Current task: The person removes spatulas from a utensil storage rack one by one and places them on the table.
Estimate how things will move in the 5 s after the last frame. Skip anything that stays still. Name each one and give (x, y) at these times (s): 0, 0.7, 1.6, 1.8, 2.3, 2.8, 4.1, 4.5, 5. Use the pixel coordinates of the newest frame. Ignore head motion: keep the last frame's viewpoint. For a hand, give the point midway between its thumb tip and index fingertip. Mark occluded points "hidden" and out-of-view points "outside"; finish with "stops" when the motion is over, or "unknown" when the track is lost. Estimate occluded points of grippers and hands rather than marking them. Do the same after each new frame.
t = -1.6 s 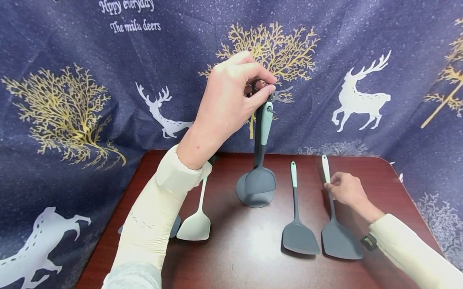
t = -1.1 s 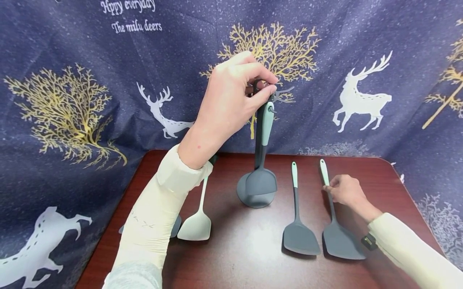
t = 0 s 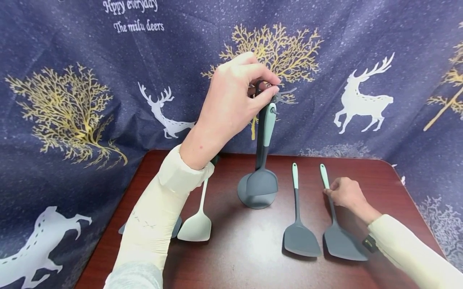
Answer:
grey angled spatula with mint handle: (335, 221) (330, 200) stops
right hand: (328, 193) (330, 188) (325, 165) (321, 162) (310, 160) (297, 156) (271, 151) (265, 151) (265, 150)

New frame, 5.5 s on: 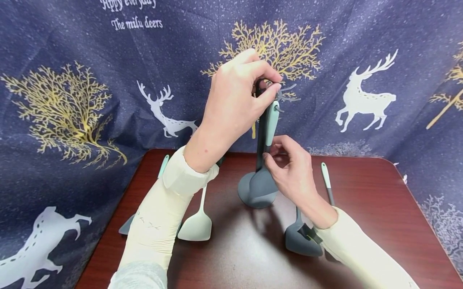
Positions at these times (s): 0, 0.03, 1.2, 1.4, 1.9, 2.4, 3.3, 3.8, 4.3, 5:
wide grey spatula with thick mint handle: (267, 155) (267, 155) (268, 156) (268, 156) (269, 155) (271, 156) (273, 160) (276, 162) (279, 163) (291, 164)
right hand: (267, 151) (267, 151) (268, 152) (267, 151) (269, 151) (270, 151) (274, 156) (275, 158) (278, 159) (291, 161)

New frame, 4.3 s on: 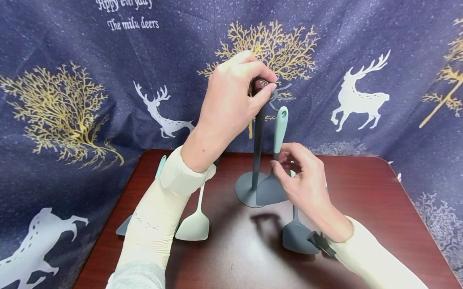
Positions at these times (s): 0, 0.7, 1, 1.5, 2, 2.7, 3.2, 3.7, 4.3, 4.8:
wide grey spatula with thick mint handle: (275, 162) (287, 162) (293, 162) (304, 165) (317, 166) (343, 169) (360, 172) (371, 176) (389, 182) (401, 187)
right hand: (274, 158) (287, 159) (294, 159) (305, 163) (317, 166) (345, 167) (363, 169) (375, 172) (391, 177) (404, 178)

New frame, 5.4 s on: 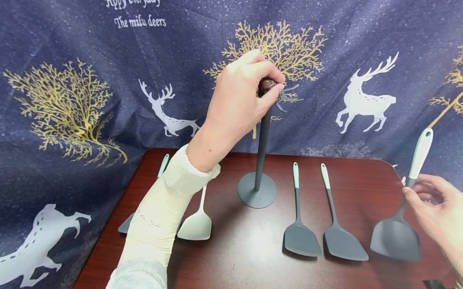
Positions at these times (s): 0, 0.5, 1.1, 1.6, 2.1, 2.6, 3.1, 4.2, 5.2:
wide grey spatula with thick mint handle: (407, 193) (396, 199) (386, 202) (381, 206) (377, 208) (374, 211) (373, 212) (372, 216) (372, 217)
right hand: (412, 185) (399, 186) (386, 189) (381, 190) (376, 192) (373, 192) (372, 193) (369, 199) (369, 200)

